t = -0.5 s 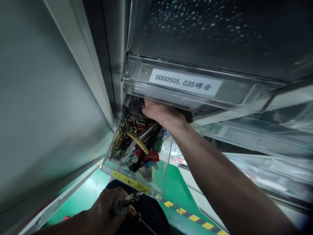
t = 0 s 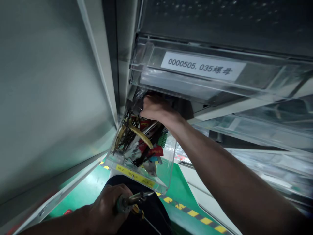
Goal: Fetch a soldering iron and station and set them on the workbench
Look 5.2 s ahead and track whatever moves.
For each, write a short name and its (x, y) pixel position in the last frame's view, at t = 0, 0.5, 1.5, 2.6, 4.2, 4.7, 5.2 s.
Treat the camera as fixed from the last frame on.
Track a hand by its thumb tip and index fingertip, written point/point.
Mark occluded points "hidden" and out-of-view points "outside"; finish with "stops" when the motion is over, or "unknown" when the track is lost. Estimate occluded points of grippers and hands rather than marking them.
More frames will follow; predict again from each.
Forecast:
green-handled soldering iron: (128, 202) (128, 202) (128, 200) (127, 201) (130, 205) (130, 206) (131, 208)
yellow-handled screwdriver: (140, 213) (139, 215) (140, 216) (140, 218) (142, 217) (143, 219) (143, 221)
small soldering tip: hidden (143, 108) (139, 128) (142, 131) hidden hidden hidden
left hand: (128, 201)/(129, 204) (128, 204)/(127, 206) (127, 201)/(129, 205) (128, 201)/(129, 207) (131, 203)/(130, 207) (130, 202)/(131, 208) (131, 207)/(130, 209)
right hand: (142, 113)/(140, 108) (144, 111)/(140, 108) (141, 126)/(137, 129) (140, 122)/(145, 121) unknown

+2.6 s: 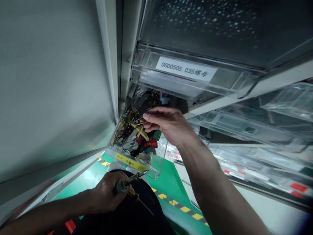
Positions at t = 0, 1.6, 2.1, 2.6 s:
green-handled soldering iron: (125, 183) (128, 187) (128, 189) (129, 190)

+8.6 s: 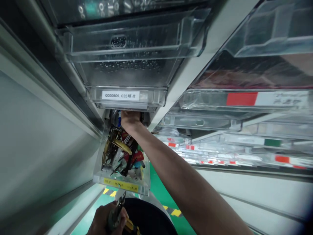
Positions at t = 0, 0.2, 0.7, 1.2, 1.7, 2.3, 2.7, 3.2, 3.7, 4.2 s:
green-handled soldering iron: (117, 211) (117, 210) (116, 202) (113, 201) (113, 203) (113, 204) (113, 203) (113, 202) (114, 203) (118, 208)
yellow-handled screwdriver: (134, 228) (133, 227) (131, 221) (128, 219) (128, 221) (127, 221) (127, 221) (126, 219) (128, 219) (130, 219)
slender pointed metal tip: hidden hidden (132, 135) (127, 137) (123, 142) (122, 143) (120, 144) (123, 141) (120, 147) hidden
left hand: (124, 215)/(123, 218) (125, 214)/(123, 218) (120, 207)/(121, 211) (118, 205)/(119, 209) (118, 206)/(119, 213) (117, 207)/(118, 212) (117, 206)/(118, 211) (117, 205)/(116, 211) (118, 205)/(118, 209) (121, 208)/(121, 211)

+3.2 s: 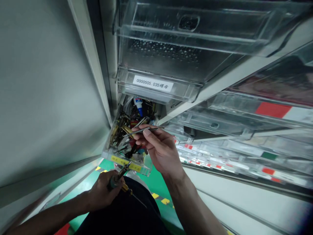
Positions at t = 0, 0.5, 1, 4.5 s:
slender pointed metal tip: (145, 129) (136, 134) hidden hidden
right hand: (144, 128)/(140, 126) (134, 135)/(129, 133) (128, 134)/(128, 139) (141, 111)/(138, 106)

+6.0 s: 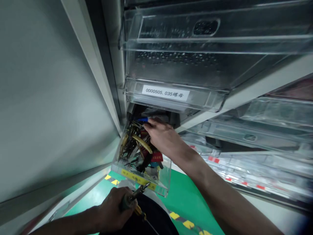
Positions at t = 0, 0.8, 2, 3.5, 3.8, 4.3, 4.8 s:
green-handled soldering iron: (132, 197) (126, 191) (124, 190) (120, 187) (118, 200) outside outside
yellow-handled screwdriver: (142, 215) (138, 212) (135, 212) (133, 210) outside outside outside
white marker with blue cap: (148, 120) (141, 123) stops
thick silver soldering tip: hidden (145, 128) (143, 132) (143, 128) (136, 132) hidden hidden
left hand: (134, 201)/(130, 204) (130, 198)/(131, 200) (127, 198)/(127, 201) (128, 196)/(127, 197) (130, 222)/(128, 218) outside unknown
right hand: (152, 129)/(145, 128) (153, 135)/(139, 120) (149, 140)/(144, 125) (143, 134)/(137, 123) (145, 137)/(137, 132) (140, 154)/(128, 148) outside

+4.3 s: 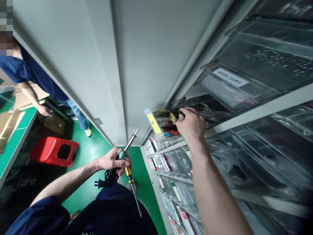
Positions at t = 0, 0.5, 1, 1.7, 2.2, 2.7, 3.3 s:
green-handled soldering iron: (124, 153) (110, 171) (128, 174) (147, 221) (147, 201) (135, 178) (123, 174)
yellow-handled screwdriver: (130, 179) (126, 193) (162, 198) outside (171, 218) (164, 196) (139, 207)
left hand: (130, 164)/(128, 170) (121, 182)/(119, 186) (139, 183)/(134, 187) outside/(157, 224) (154, 201)/(146, 211) (146, 177)/(140, 183) (130, 174)/(127, 178)
right hand: (180, 115)/(174, 110) (123, 201)/(122, 182) (163, 199)/(158, 190) outside (159, 199)/(155, 197) (161, 199)/(157, 189) (139, 213)/(145, 197)

